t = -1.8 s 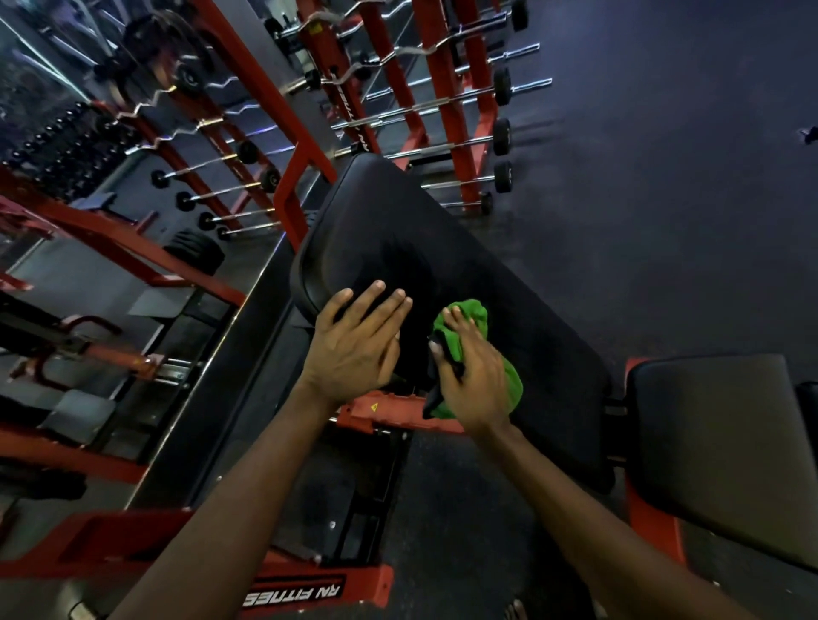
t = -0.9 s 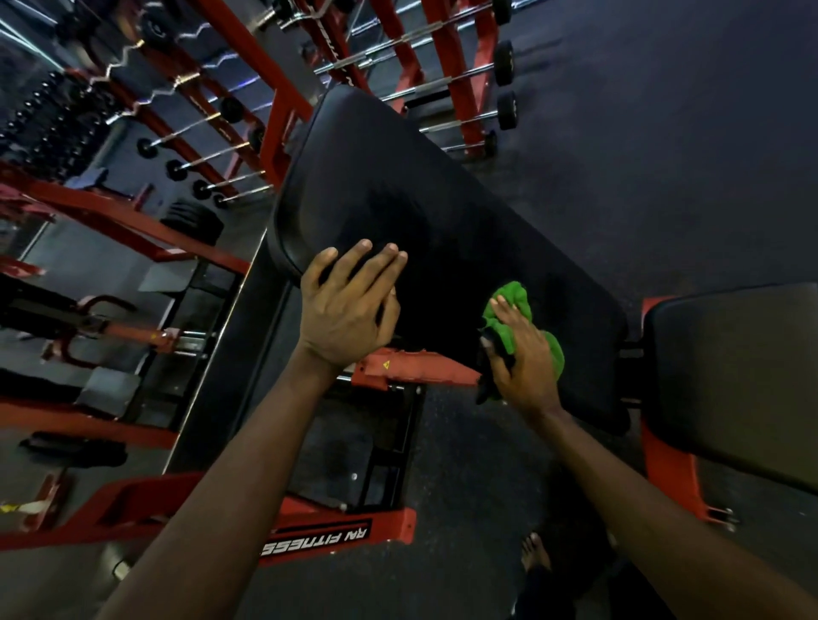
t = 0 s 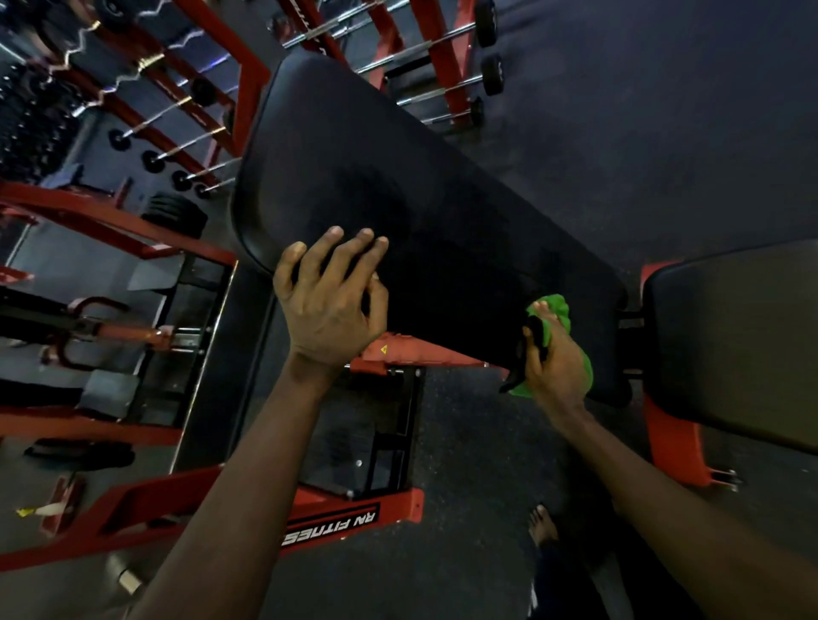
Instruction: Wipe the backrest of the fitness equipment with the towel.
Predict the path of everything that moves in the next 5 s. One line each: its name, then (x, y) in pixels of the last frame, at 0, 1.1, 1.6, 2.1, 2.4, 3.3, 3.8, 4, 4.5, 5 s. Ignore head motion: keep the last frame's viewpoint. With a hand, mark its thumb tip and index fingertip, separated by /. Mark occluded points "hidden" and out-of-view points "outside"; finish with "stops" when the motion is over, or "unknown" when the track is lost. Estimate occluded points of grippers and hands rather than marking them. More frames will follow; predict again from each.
green and black towel: (551, 346) (539, 336) (534, 326) (569, 332) (544, 339) (569, 344) (576, 354) (582, 352) (584, 356) (578, 367)
left hand: (365, 265)/(371, 235) (456, 301)/(455, 265) (456, 299)/(455, 265) (454, 299)/(455, 265) (456, 300)/(455, 263) (495, 311)/(491, 280) (520, 314)/(515, 275) (523, 315)/(516, 274) (522, 313)/(516, 273) (551, 314)/(550, 279)
right hand: (533, 331)/(540, 307) (512, 332)/(518, 300) (505, 317)/(512, 288) (542, 306)/(551, 292) (516, 326)/(522, 297) (559, 304)/(568, 307) (569, 323)/(581, 316) (577, 319)/(589, 325) (581, 326)/(592, 323) (569, 348)/(581, 331)

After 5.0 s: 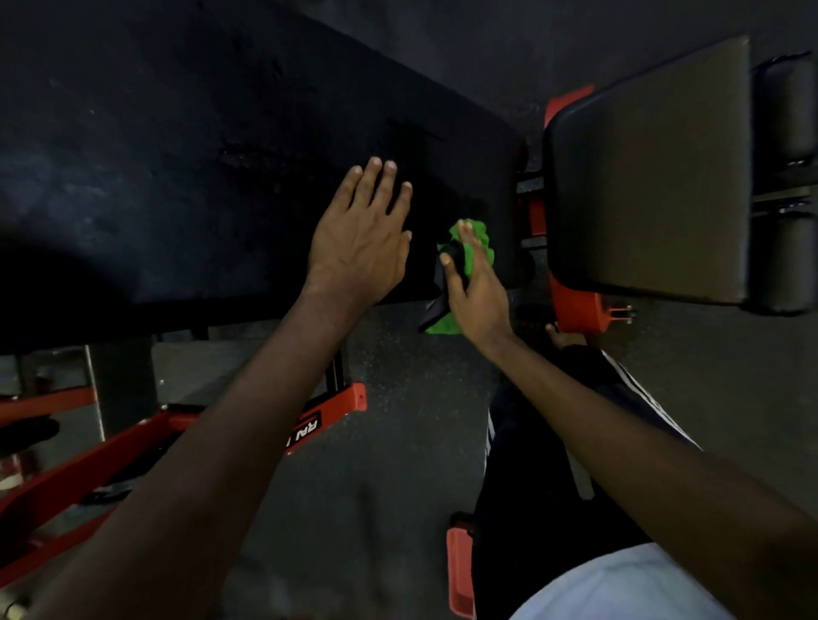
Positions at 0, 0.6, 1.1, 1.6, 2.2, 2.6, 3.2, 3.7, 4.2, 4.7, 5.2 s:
green and black towel: (460, 276) (472, 274) (475, 282) (498, 270) (506, 279) (517, 273) (501, 222) (502, 245) (493, 242) (492, 225) (493, 181)
left hand: (408, 224)/(401, 169) (429, 241)/(423, 190) (434, 244)/(425, 190) (440, 245)/(429, 188) (444, 243)/(433, 186) (444, 244)/(432, 186) (444, 243)/(433, 186) (448, 240)/(435, 184) (449, 237)/(436, 179) (451, 232)/(437, 176) (448, 220)/(436, 169)
right hand: (446, 257)/(462, 227) (460, 249)/(475, 224) (465, 263)/(481, 239) (492, 238)/(506, 238) (509, 243)/(518, 252) (522, 233)/(522, 248) (478, 191)/(490, 175) (474, 215)/(488, 186) (462, 222)/(475, 188) (462, 213)/(471, 177) (466, 173)/(474, 137)

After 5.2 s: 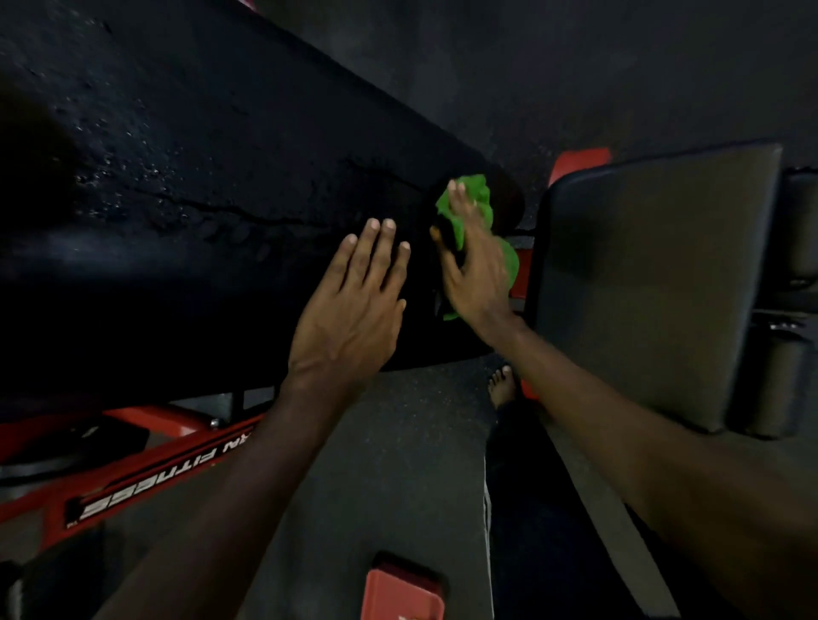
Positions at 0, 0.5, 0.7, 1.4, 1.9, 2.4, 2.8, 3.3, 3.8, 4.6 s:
green and black towel: (473, 245) (461, 210) (456, 198) (480, 219) (480, 247) (488, 261) (495, 203) (495, 236) (496, 222) (500, 223)
left hand: (404, 290)/(400, 227) (405, 286)/(393, 217) (406, 279)/(382, 208) (408, 276)/(382, 206) (407, 275)/(386, 204) (409, 274)/(389, 203) (412, 272)/(391, 202) (412, 271)/(392, 201) (434, 220)/(421, 162) (445, 215)/(439, 150)
right hand: (443, 231)/(461, 190) (414, 213)/(423, 156) (418, 229)/(421, 167) (447, 247)/(438, 196) (439, 271)/(448, 208) (451, 259)/(470, 215) (475, 175)/(490, 148) (476, 212)/(490, 182) (472, 211)/(486, 173) (486, 191)/(505, 172)

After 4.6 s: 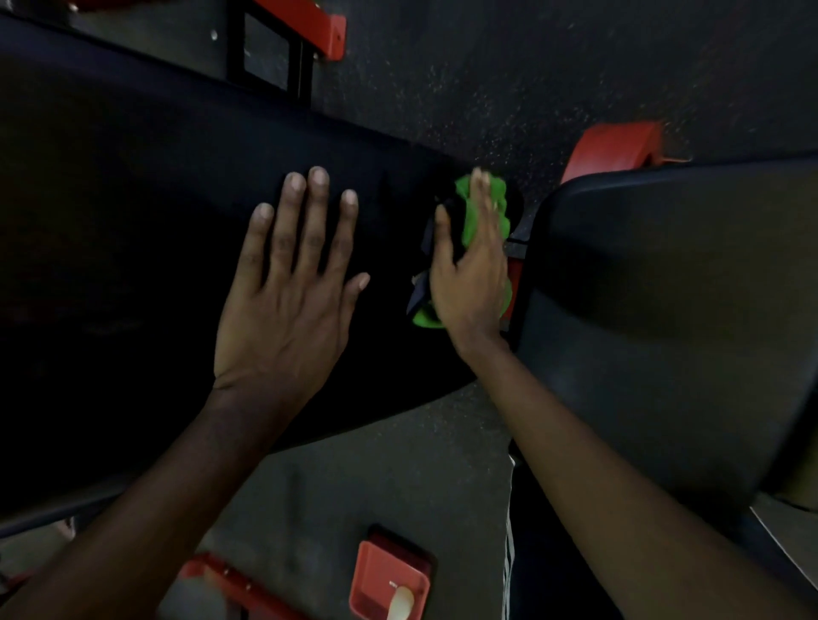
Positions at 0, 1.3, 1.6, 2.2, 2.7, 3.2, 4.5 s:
green and black towel: (465, 252) (453, 223) (455, 228) (430, 249) (398, 206) (417, 280) (315, 195)
left hand: (362, 266)/(341, 182) (368, 263)/(346, 179) (364, 266)/(347, 181) (278, 225)/(231, 108) (283, 223)/(231, 100) (275, 222)/(218, 98) (91, 257)/outside
right hand: (444, 213)/(479, 180) (411, 220)/(436, 158) (404, 223)/(431, 163) (378, 265)/(396, 188) (341, 217)/(358, 134) (370, 267)/(387, 206) (240, 184)/(258, 97)

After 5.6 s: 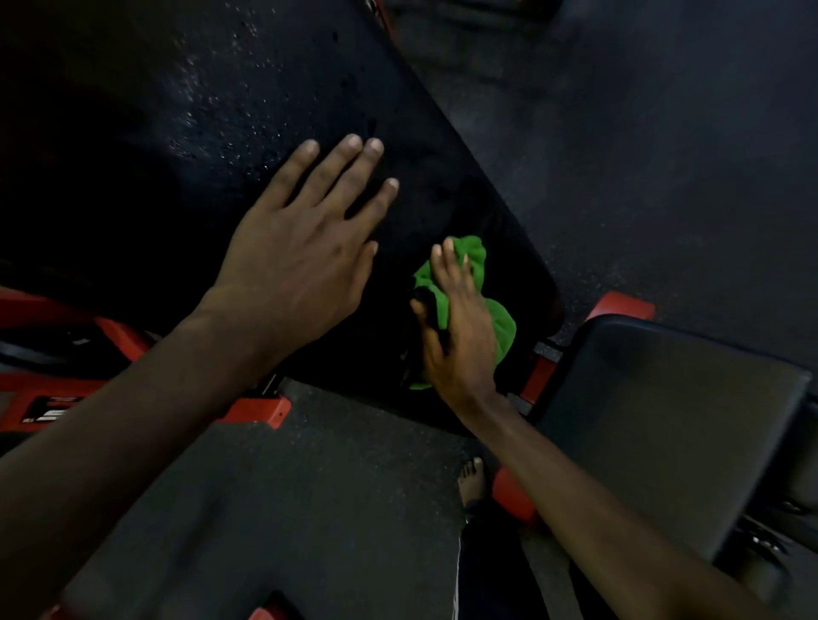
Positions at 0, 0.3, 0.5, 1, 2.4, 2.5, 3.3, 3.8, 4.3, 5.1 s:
green and black towel: (460, 312) (453, 241) (462, 285) (429, 273) (410, 187) (404, 145) (342, 122) (274, 2) (271, 63) outside
left hand: (371, 230)/(387, 165) (314, 222)/(331, 136) (317, 218)/(336, 131) (227, 159)/(211, 28) (125, 85)/outside (129, 87)/outside (128, 86)/outside (131, 89)/outside outside outside
right hand: (416, 298)/(440, 250) (404, 232)/(432, 178) (414, 267)/(440, 219) (373, 264)/(401, 205) (355, 157)/(384, 91) (342, 91)/(376, 35) (259, 101)/(286, 24) outside (137, 15)/outside outside

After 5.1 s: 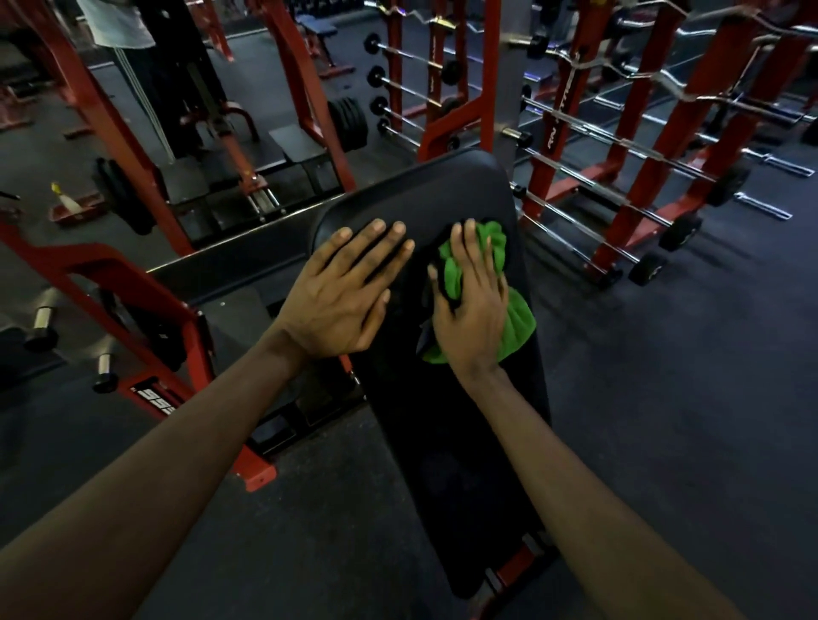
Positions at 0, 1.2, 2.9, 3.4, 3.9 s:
green and black towel: (478, 293) (442, 226) hidden hidden (416, 234)
left hand: (383, 284)/(403, 233) (363, 282)/(355, 206) unknown
right hand: (436, 263)/(460, 220) (406, 193)/(432, 155) unknown

